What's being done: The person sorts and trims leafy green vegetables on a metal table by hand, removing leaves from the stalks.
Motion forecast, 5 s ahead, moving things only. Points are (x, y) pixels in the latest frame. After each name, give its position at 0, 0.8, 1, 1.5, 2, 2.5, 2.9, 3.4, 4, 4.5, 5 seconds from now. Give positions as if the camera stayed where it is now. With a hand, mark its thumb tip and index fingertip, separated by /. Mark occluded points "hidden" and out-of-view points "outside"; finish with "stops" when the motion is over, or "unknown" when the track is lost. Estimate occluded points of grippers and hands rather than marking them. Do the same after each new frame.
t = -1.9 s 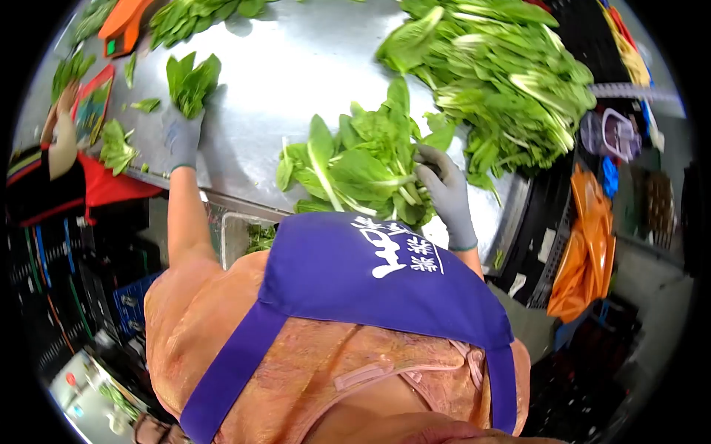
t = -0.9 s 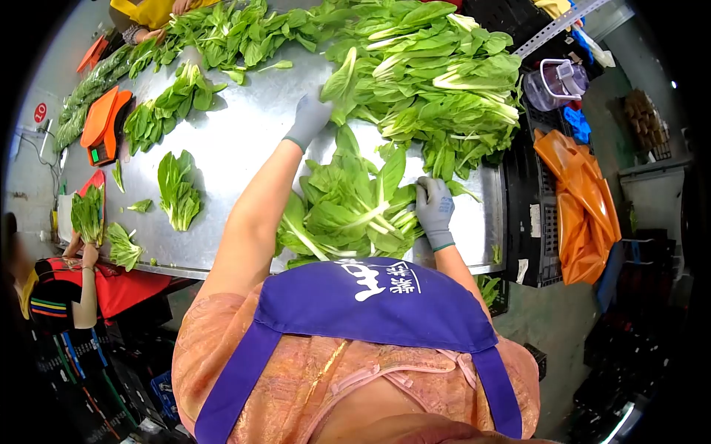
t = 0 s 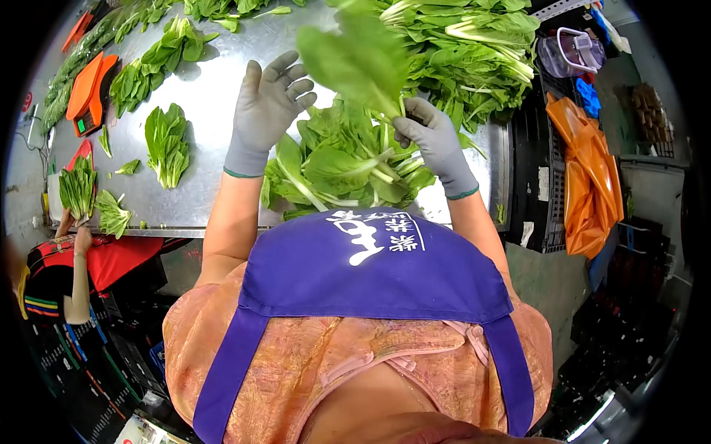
broad-leaved bok choy stalk: (358, 61) (402, 64) (403, 63) (414, 64) (418, 78) (380, 83) (390, 78) (383, 93) (372, 75) (164, 101) (154, 145)
left hand: (257, 66)/(297, 57) (379, 129)/(374, 105) (382, 128)/(375, 111) (378, 138)/(373, 132) (379, 138)/(369, 108) (348, 114)/(330, 79) (342, 115)/(339, 93) (334, 144)/(344, 127) (359, 140)/(340, 108) (175, 131)/(158, 130) (161, 173)/(146, 170)
right hand: (395, 123)/(392, 111) (396, 117)/(381, 108) (392, 119)/(380, 110) (399, 115)/(387, 104) (393, 123)/(381, 115) (387, 123)/(388, 112) (393, 121)/(392, 115) (394, 121)/(390, 118) (374, 131)/(371, 126) (374, 143)/(369, 129) (378, 142)/(375, 133)

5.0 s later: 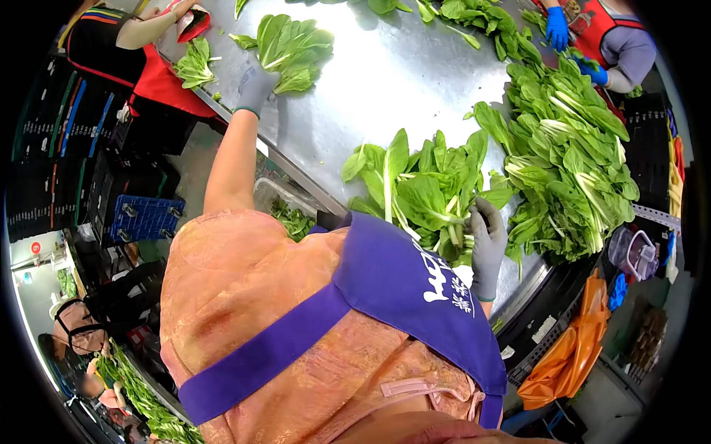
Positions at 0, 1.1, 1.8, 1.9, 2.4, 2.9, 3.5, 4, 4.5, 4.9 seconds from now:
broad-leaved bok choy stalk: (289, 44) (287, 47) (307, 48) (308, 47) (294, 50) stops
bok choy stalk: hidden hidden hidden hidden hidden hidden (541, 193) (534, 194) (524, 147) (524, 159)
small loose green leaf: (243, 41) (243, 41) (243, 41) (243, 41) (258, 42) (251, 29) hidden hidden hidden hidden
left hand: (275, 71)/(262, 57) (267, 64)/(250, 59) (301, 62)/(285, 46) (295, 55)/(284, 46) (257, 46)/(253, 38) (244, 32)/(236, 29) (434, 141)/(443, 129) (486, 186)/(489, 176) (490, 195)/(498, 178) (483, 197)/(486, 183)
right hand: (476, 211)/(477, 202) (474, 210)/(475, 201) (473, 210)/(473, 202) (473, 210)/(473, 201) (475, 208)/(474, 200) (488, 213)/(490, 204) (513, 184)/(527, 173) (507, 206)/(510, 185) (499, 201)/(501, 190) (492, 203)/(491, 194)

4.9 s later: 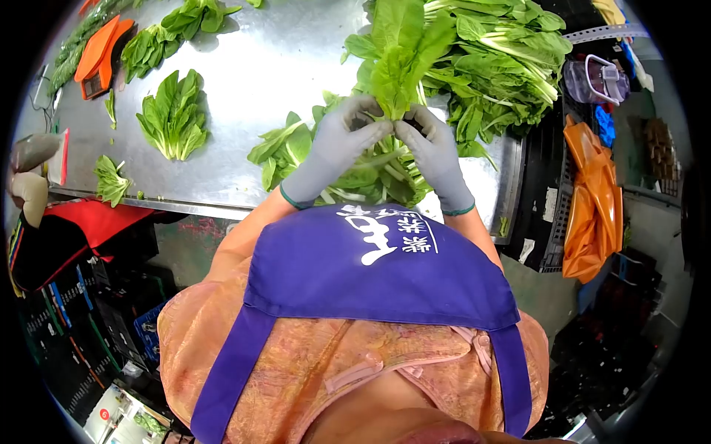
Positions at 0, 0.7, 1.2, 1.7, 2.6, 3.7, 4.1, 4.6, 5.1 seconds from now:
bok choy stalk: (400, 61) (341, 88) (275, 75) (265, 65) (299, 67) (350, 69) (380, 74) (351, 71) (357, 67)
slender bok choy stalk: hidden hidden (437, 61) (437, 61) (380, 43) (431, 89) (446, 89) (459, 86) (392, 66)
left hand: (385, 125)/(382, 109) (370, 127)/(378, 117) (285, 108)/(283, 105) (299, 94)/(303, 91) (343, 93)/(356, 83) (381, 115)/(376, 108) (385, 121)/(378, 102) (354, 123)/(349, 106) (378, 121)/(386, 115)
right hand: (398, 125)/(394, 116) (373, 141)/(364, 136) (423, 86)/(434, 69) (448, 100)/(447, 85) (417, 113)/(412, 102) (411, 105)/(397, 99) (407, 108)/(396, 109) (433, 99)/(423, 93) (371, 130)/(383, 105)

